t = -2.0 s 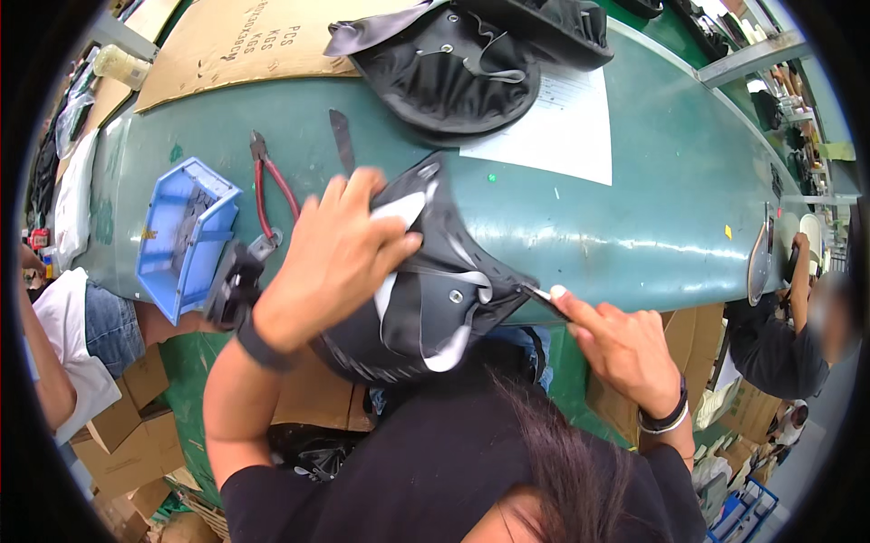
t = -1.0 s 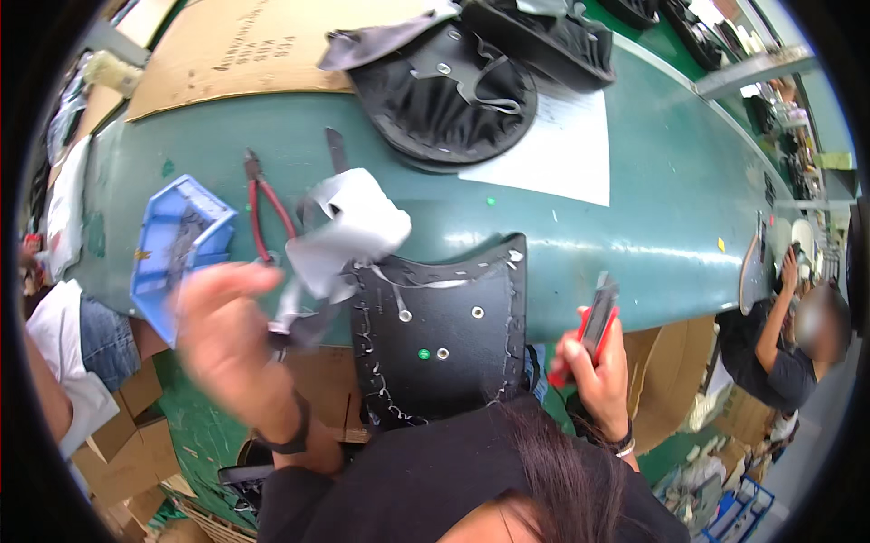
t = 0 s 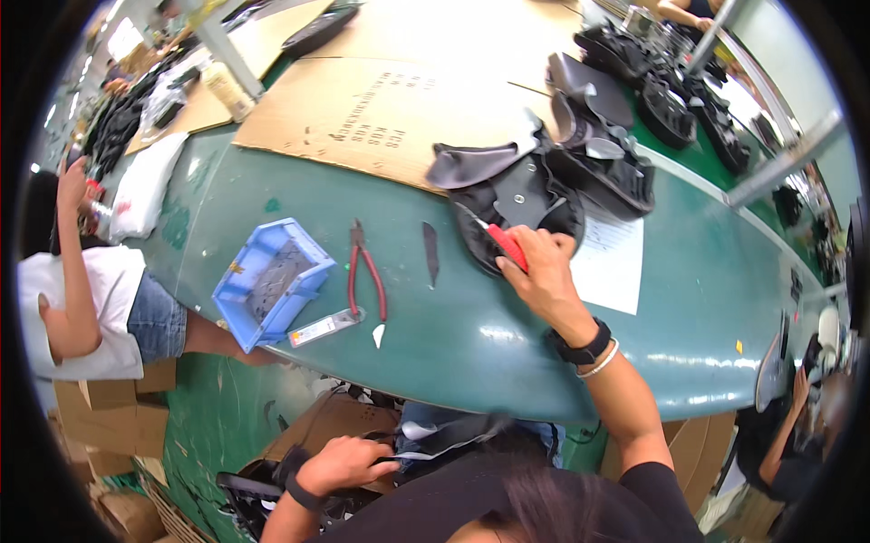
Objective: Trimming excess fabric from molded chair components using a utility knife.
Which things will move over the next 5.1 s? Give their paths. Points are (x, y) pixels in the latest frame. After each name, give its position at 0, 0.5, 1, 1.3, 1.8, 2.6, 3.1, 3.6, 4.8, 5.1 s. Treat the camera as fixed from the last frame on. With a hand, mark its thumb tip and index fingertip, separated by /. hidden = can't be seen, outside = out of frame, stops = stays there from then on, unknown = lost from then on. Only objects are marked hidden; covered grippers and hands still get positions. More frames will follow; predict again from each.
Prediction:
red utility knife: (500, 242) (615, 369) (566, 356) (587, 387) (591, 403) (585, 406) (582, 338) (576, 400) (581, 364) (575, 380)
black molded seat pad: (517, 201) (499, 381) (495, 370) (498, 365) (512, 362) (527, 362) (513, 372) (538, 315) (486, 345) (501, 338)
black and white fabric strip: hidden hidden hidden hidden hidden (544, 334) (509, 333) (502, 266) (511, 396) (521, 358)
left hand: (397, 467)/(388, 460) (472, 346)/(482, 311) (510, 388)/(526, 369) (508, 385)/(525, 366) (553, 382)/(530, 381) (525, 311)/(492, 315) (503, 325)/(497, 332) (467, 216)/(457, 239) (559, 340)/(543, 340) (546, 299)/(531, 308)
right hand: (502, 263)/(506, 239) (590, 376)/(595, 358) (583, 380)/(572, 336) (597, 410)/(563, 371) (596, 430)/(581, 388) (591, 436)/(595, 395) (606, 359)/(586, 324) (582, 432)/(588, 384) (598, 398)/(589, 360) (572, 403)/(588, 361)

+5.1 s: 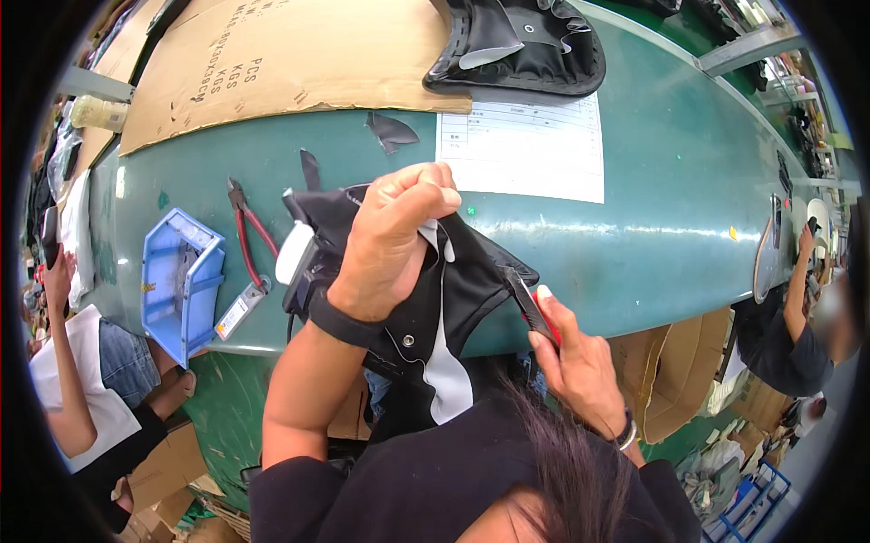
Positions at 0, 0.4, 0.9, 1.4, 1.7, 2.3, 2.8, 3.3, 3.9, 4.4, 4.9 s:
red utility knife: (533, 307) (533, 282) (516, 367) (543, 307) (545, 293) (531, 297) (525, 269) (507, 285) (506, 307) (495, 305) (554, 278)
black molded seat pad: (415, 278) (404, 277) (406, 288) (383, 284) (392, 281) (390, 285) (398, 290) (407, 320) (409, 316) (405, 309) (407, 298)
black and white fabric strip: (442, 305) (455, 344) (425, 272) (442, 328) (445, 321) (416, 320) (431, 298) (396, 320) (404, 312) (369, 349) (344, 375)
left hand: (461, 215)/(442, 232) (498, 251)/(468, 244) (412, 134)/(420, 165) (434, 314)/(411, 324) (472, 331)/(447, 324) (435, 313)/(389, 317) (449, 271)/(430, 272) (474, 267)/(440, 279) (469, 290)/(430, 305) (407, 315)/(360, 308) (294, 453)/(290, 437)
right hand: (536, 334)/(546, 281) (537, 306)/(543, 256) (520, 383)/(503, 338) (570, 323)/(526, 298) (574, 305)/(528, 287) (583, 321)/(538, 291) (565, 292)/(532, 254) (525, 326)/(511, 270) (512, 338)/(514, 284) (509, 338)/(510, 284) (520, 301)/(537, 273)

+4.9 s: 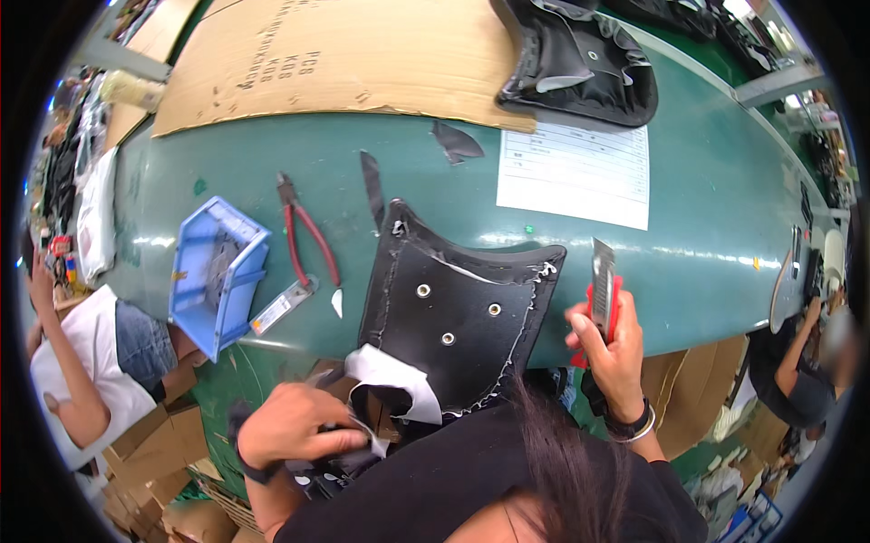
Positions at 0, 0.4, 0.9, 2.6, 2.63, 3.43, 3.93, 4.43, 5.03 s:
red utility knife: (600, 301) (629, 247) (677, 94) (590, 337) (590, 340) (586, 350) (574, 274) (575, 343) (586, 345)
black molded seat pad: (455, 312) (468, 285) (204, 29) (204, 29) (204, 29) (204, 29) (204, 29) hidden hidden
black molded seat pad: (580, 64) (580, 64) (580, 64) (493, 309) (494, 308) (497, 297) (478, 327) (479, 314) (464, 302)
black and white fabric strip: hidden hidden hidden hidden hidden (498, 249) (486, 341) (497, 334) (546, 345)
left hand: (332, 465)/(327, 447) (403, 253)/(408, 244) (455, 38)/(447, 39) (572, 331)/(531, 324) (572, 327)/(530, 323) (466, 194)/(449, 211) (505, 260)/(512, 252) (559, 286)/(526, 276) (568, 324)/(558, 322)
right hand: (567, 322)/(583, 295) (614, 249)/(615, 212) (669, 82)/(665, 75) (613, 374)/(596, 323) (609, 375)/(594, 324) (592, 376)/(602, 325) (613, 299)/(580, 257) (587, 370)/(581, 325) (612, 374)/(601, 333)

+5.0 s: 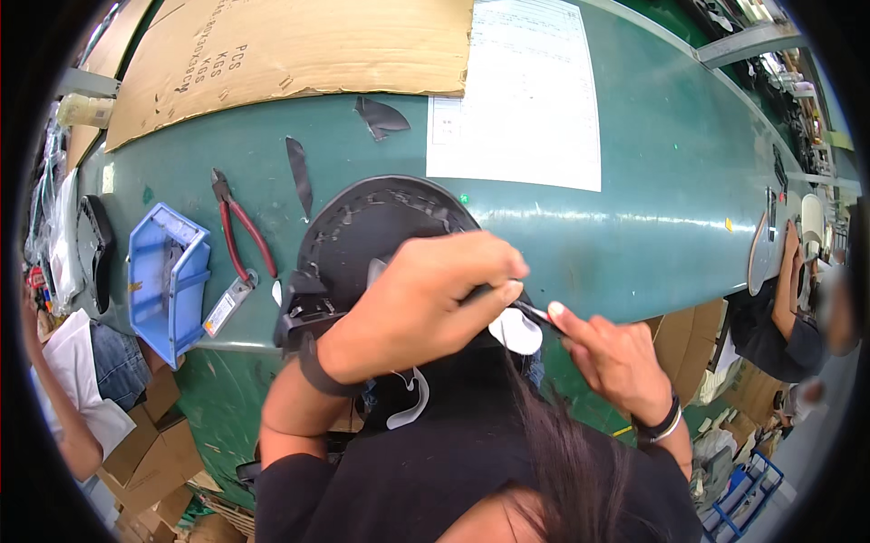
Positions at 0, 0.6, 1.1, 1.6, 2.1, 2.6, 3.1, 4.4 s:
red utility knife: (541, 318) (535, 316) (526, 270) (533, 327) (535, 315) (531, 265) (537, 295) (512, 340)
black molded seat pad: (397, 278) (408, 271) (397, 275) (384, 275) (384, 267) (405, 301) (401, 288) (415, 301)
black and white fabric strip: (483, 319) (447, 243) (434, 315) (440, 290) (464, 291) (366, 268) (376, 264) (412, 284)
left hand: (504, 295)/(495, 293) (450, 192)/(437, 231) (498, 234)/(470, 242) (446, 143)/(460, 186) (465, 272)/(421, 269) (451, 296)/(431, 265) (483, 300)/(459, 298) (408, 236)/(407, 244)
right hand: (574, 348)/(555, 303) (543, 346)/(548, 298) (524, 293)/(534, 239) (547, 351)/(519, 310) (559, 347)/(545, 300) (566, 288)/(539, 248) (540, 318)/(550, 266) (502, 362)/(515, 309)

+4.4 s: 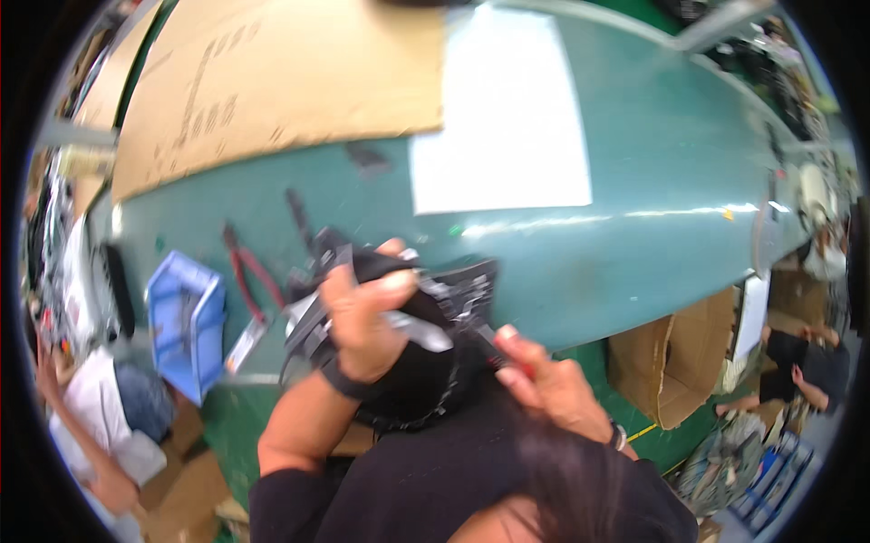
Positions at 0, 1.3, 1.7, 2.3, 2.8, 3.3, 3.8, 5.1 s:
red utility knife: (506, 357) (447, 310) (523, 263) (581, 62) outside (723, 75) (652, 17) outside
black molded seat pad: (408, 333) (391, 340) (394, 339) (211, 115) (154, 40) stops
black and white fabric strip: (401, 319) (346, 326) (268, 378) hidden hidden hidden hidden hidden
smooth black seat pad: hidden outside outside outside outside (501, 126) (501, 126) hidden
black seat pad with untrimmed fabric: hidden hidden hidden outside outside (674, 170) stops
black seat pad with untrimmed fabric: hidden hidden hidden hidden hidden outside outside (647, 5)
black seat pad with untrimmed fabric: hidden hidden hidden hidden outside outside outside (452, 101)
left hand: (391, 278)/(393, 284) (380, 371)/(361, 374) (229, 446)/(231, 441) (166, 179)/(193, 156) outside outside outside (341, 103)/(327, 119)
right hand: (500, 378)/(504, 328) (487, 330)/(452, 293) (488, 297)/(501, 250) (561, 69)/(563, 52) outside (706, 78)/(701, 64) (655, 6)/(653, 19) outside

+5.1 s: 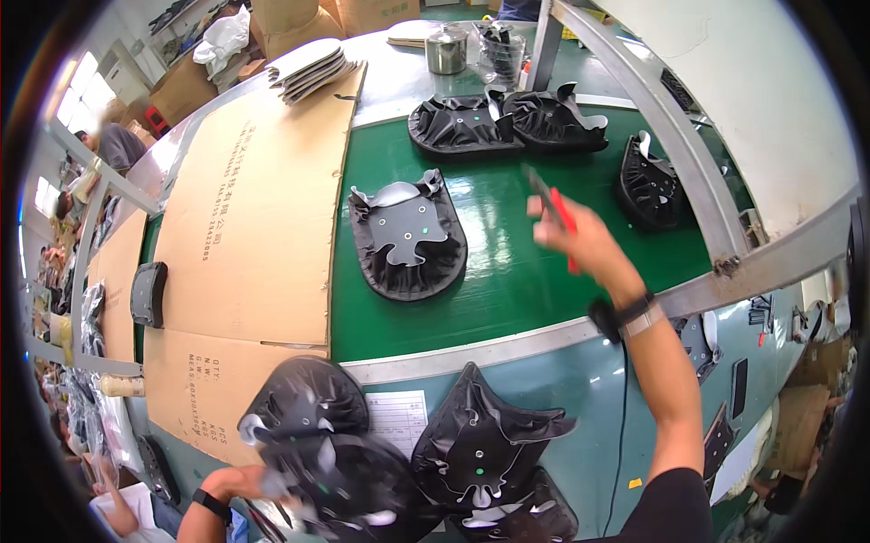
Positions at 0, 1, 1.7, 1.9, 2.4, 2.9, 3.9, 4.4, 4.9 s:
red utility knife: (557, 217) (492, 243) (598, 175) (572, 186) (628, 436) hidden (591, 511) (687, 384) (525, 481)
black seat pad with untrimmed fabric: (343, 489) (388, 527) hidden hidden hidden hidden hidden hidden hidden
black seat pad with untrimmed fabric: (406, 238) (402, 395) (365, 446) (365, 446) (337, 443) (342, 450) (309, 444) (309, 444) (326, 431)
black seat pad with untrimmed fabric: (462, 126) (404, 285) hidden hidden hidden hidden hidden hidden hidden
black seat pad with untrimmed fabric: (555, 121) (553, 273) (501, 443) (501, 443) hidden hidden hidden hidden hidden
black seat pad with untrimmed fabric: (651, 183) (651, 183) (639, 175) (598, 194) (508, 438) (508, 438) hidden hidden hidden
black seat pad with untrimmed fabric: (696, 339) (696, 339) (696, 339) (696, 339) (696, 339) (696, 339) (696, 339) (681, 356) (395, 434)
left hand: (284, 477)/(283, 465) (369, 350)/(372, 325) (228, 464)/(218, 448) (210, 412)/(213, 394) (299, 462)/(289, 415) (309, 472)/(300, 430) (264, 530)/(247, 510) outside/(322, 542) (282, 499)/(303, 496)
right hand: (539, 239)/(534, 212) (467, 258)/(475, 258) (592, 186)/(602, 172) (564, 192)/(570, 189) (609, 457)/(599, 431) (682, 265)/(683, 259) (587, 498)/(587, 488) (697, 362)/(703, 338) (488, 473)/(470, 440)

